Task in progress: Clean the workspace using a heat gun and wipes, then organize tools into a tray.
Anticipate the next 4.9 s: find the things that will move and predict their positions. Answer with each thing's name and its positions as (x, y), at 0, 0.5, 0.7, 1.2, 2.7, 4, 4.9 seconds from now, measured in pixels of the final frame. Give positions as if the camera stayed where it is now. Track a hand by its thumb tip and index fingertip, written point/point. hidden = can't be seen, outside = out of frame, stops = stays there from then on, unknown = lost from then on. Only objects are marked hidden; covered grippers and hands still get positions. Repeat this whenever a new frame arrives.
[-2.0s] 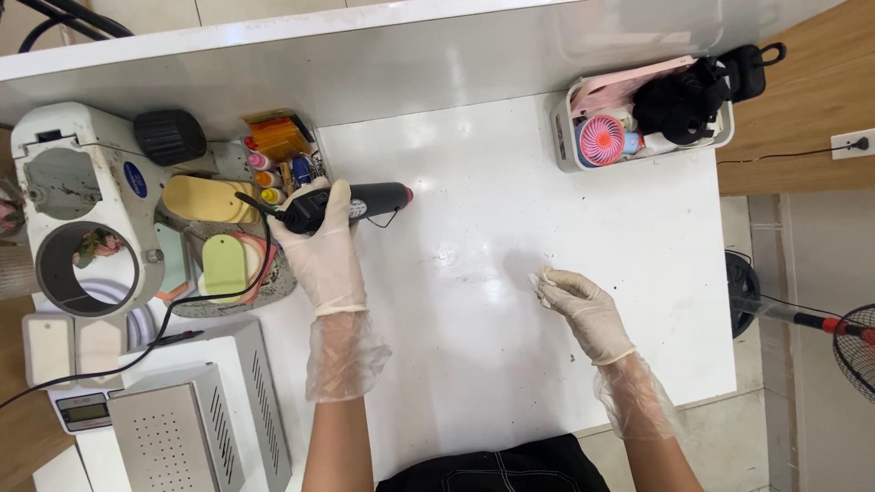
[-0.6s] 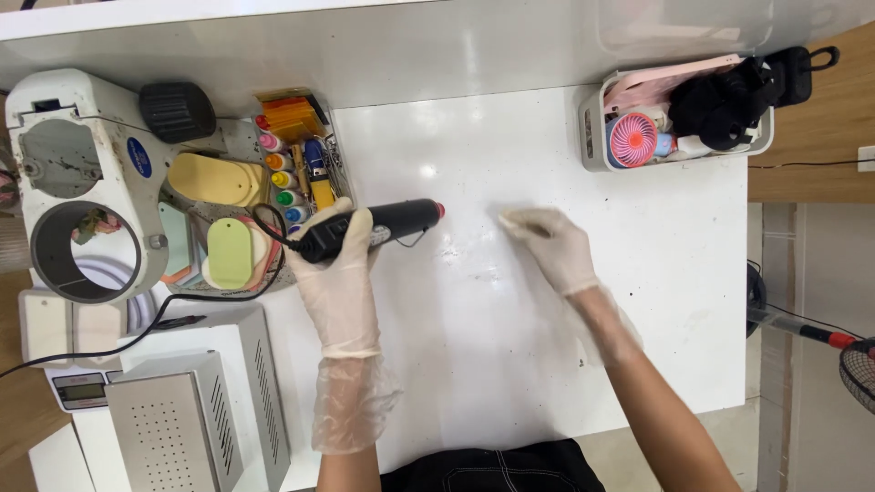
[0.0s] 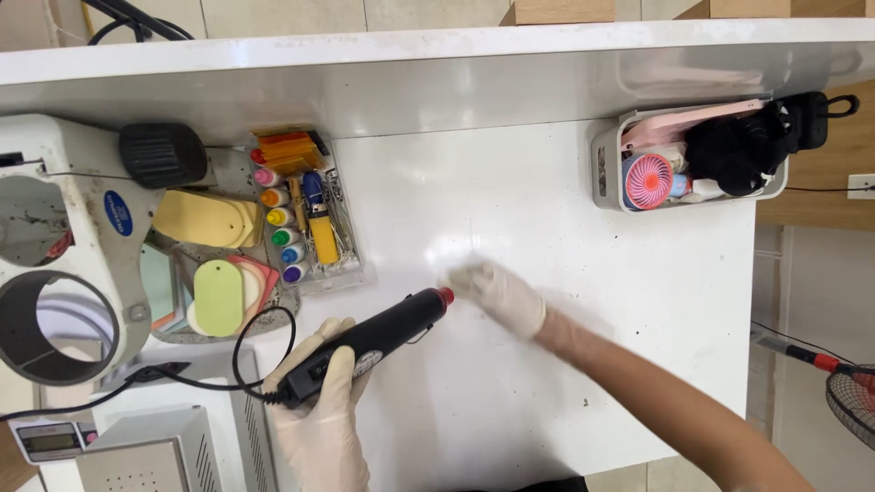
black heat gun with red nozzle: (366, 343) (365, 349) (368, 348) (362, 345) (329, 374) (435, 210) (439, 224)
small crumpled wipe: (458, 280) (455, 196) (473, 269) (463, 282) (440, 285) (490, 344) (554, 334)
left hand: (349, 356)/(318, 341) (343, 361)/(315, 343) (349, 358)/(329, 336) (340, 351)/(318, 334) (292, 395)/(270, 383) (416, 197)/(380, 197) (427, 208)/(385, 203)
right hand: (475, 290)/(443, 279) (476, 218)/(445, 196) (483, 271)/(467, 255) (480, 276)/(458, 262) (463, 277)/(435, 269) (496, 361)/(487, 345) (555, 347)/(555, 333)

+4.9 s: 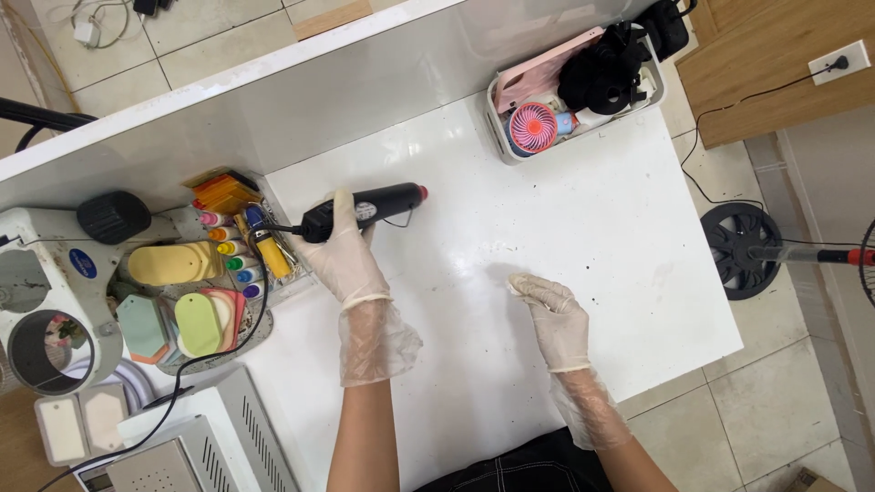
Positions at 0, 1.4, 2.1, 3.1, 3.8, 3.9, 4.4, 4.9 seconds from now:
black heat gun with red nozzle: (364, 208) (391, 183) (343, 186) (350, 182) (378, 171) (380, 171) (391, 163) (385, 170)
left hand: (342, 196)/(316, 203) (367, 173)/(343, 187) (311, 189)/(298, 205) (318, 182)/(303, 199) (350, 167)/(336, 185) (350, 165)/(336, 183) (364, 154)/(350, 173) (376, 156)/(353, 164)
right hand: (520, 296)/(517, 283) (530, 293)/(527, 279) (529, 290)/(525, 277) (529, 288)/(526, 275) stops

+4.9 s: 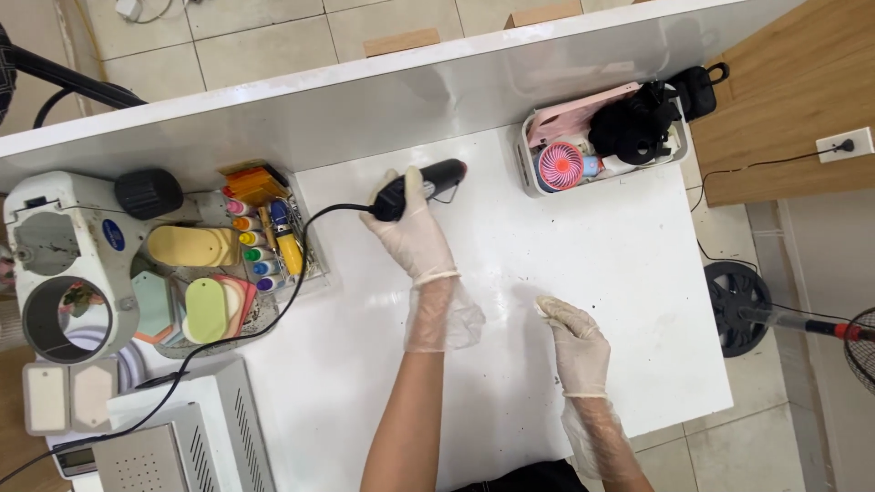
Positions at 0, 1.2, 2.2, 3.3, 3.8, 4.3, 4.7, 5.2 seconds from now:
black heat gun with red nozzle: (418, 189) (410, 203) (364, 282) (345, 296) (333, 309) (324, 306) (377, 228) (414, 172)
small crumpled wipe: (541, 306) (537, 310) (478, 197) (453, 267) (424, 210) (450, 195) (473, 199) (463, 227)
left hand: (412, 174)/(387, 179) (408, 189)/(380, 189) (355, 282)/(332, 274) (336, 303)/(305, 295) (322, 320)/(295, 312) (304, 314)/(279, 307) (356, 232)/(339, 230) (397, 165)/(378, 175)
right hand: (548, 319)/(542, 303) (541, 324)/(537, 308) (483, 206)/(474, 191) (468, 265)/(445, 251) (437, 230)/(416, 217) (456, 207)/(444, 197) (477, 223)/(467, 205) (466, 246)/(460, 224)

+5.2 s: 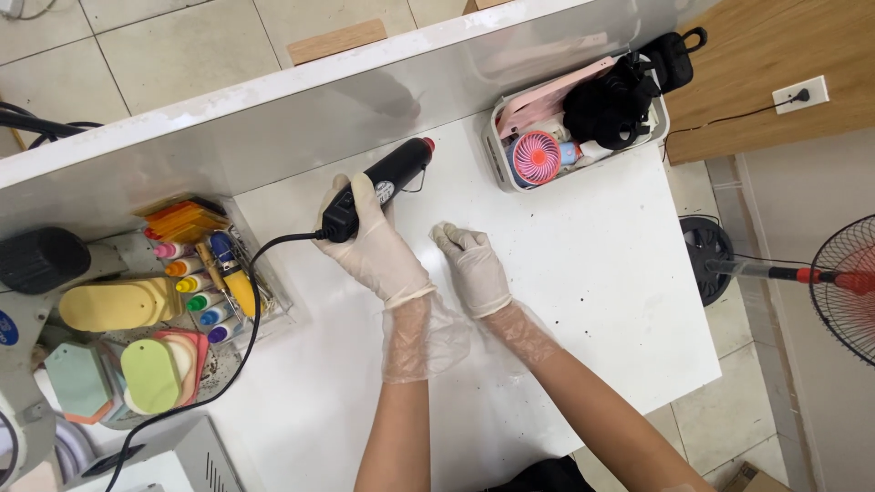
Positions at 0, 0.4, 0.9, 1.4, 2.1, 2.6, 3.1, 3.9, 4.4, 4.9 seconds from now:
black heat gun with red nozzle: (379, 187) (384, 185) (362, 206) (352, 221) (346, 251) (360, 296) (359, 385) (383, 416) outside outside
small crumpled wipe: (439, 232) (438, 236) hidden hidden (462, 240) (507, 250) hidden hidden hidden hidden
white plastic storage basket: (577, 126) (577, 126) (577, 126) (577, 126) (577, 126) (577, 126) (555, 93) (644, 312) (542, 364) (474, 390)
left hand: (358, 184)/(337, 194) (362, 183)/(340, 193) (342, 213)/(318, 222) (334, 232)/(311, 237) (325, 261)/(303, 260) (331, 309)/(308, 306) (314, 412)/(298, 394) (304, 418)/(305, 404) outside outside
right hand: (444, 251)/(435, 229) (444, 256)/(433, 232) (431, 176)/(428, 137) (447, 179)/(461, 142) (478, 256)/(461, 225) (522, 254)/(514, 243) (550, 128)/(547, 135) (657, 328)/(654, 331) (571, 350)/(573, 360) (497, 350)/(503, 355)

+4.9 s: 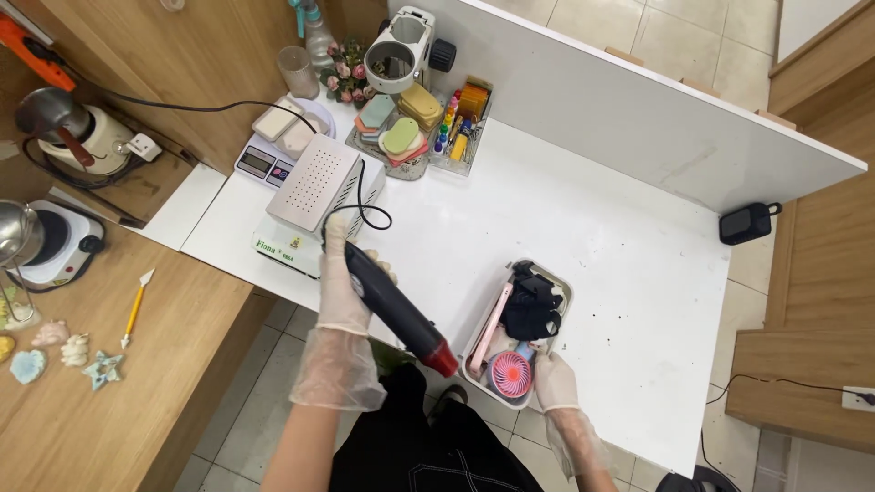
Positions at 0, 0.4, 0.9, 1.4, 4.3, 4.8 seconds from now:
black heat gun with red nozzle: (394, 309) (284, 219) (294, 183) (301, 175) (288, 173) (288, 173)
white plastic storage basket: (518, 335) (494, 318) (482, 303) (482, 300) (461, 276) (461, 276)
black portable speaker: (745, 223) (745, 223) (745, 223) (745, 223) (501, 129) (493, 120)
left hand: (325, 218)/(350, 244) (291, 136)/(280, 153) (341, 131)/(331, 144) (346, 124)/(330, 130) unknown
right hand: (541, 344)/(535, 363) (525, 330)/(525, 344) (505, 327)/(503, 341) (509, 328)/(511, 341) (518, 114)/(529, 123) (503, 102)/(512, 108)

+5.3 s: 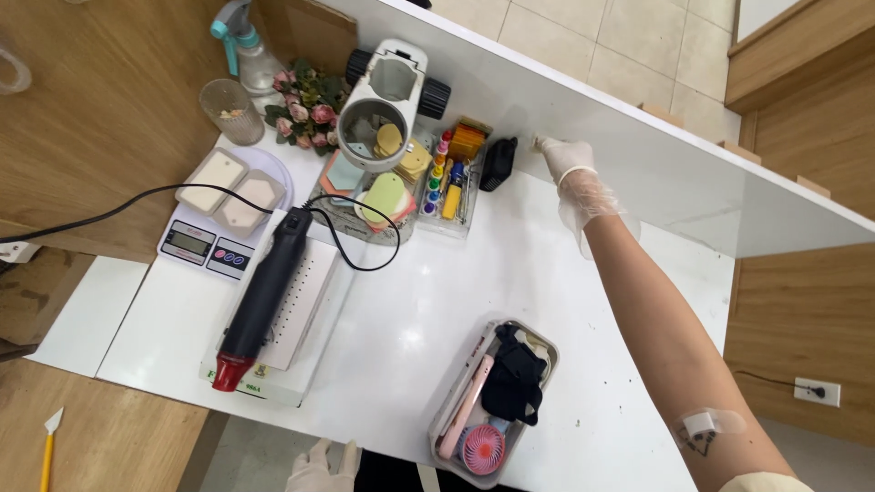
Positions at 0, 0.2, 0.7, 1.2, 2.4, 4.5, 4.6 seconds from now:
white plastic storage basket: (494, 402) (494, 402) (506, 414) (525, 428) (496, 433) stops
black fabric strap bundle: (514, 377) (514, 377) (504, 378) (565, 376) (402, 329) (374, 342) (374, 342)
small white square pad: hidden hidden hidden hidden (521, 388) (440, 230) (440, 230)
right hand: (532, 138)/(542, 154) (565, 200)/(566, 207) (498, 393)/(515, 346) (586, 384)/(578, 386) (540, 408)/(545, 390) (473, 224)/(481, 215) (492, 234)/(496, 227)

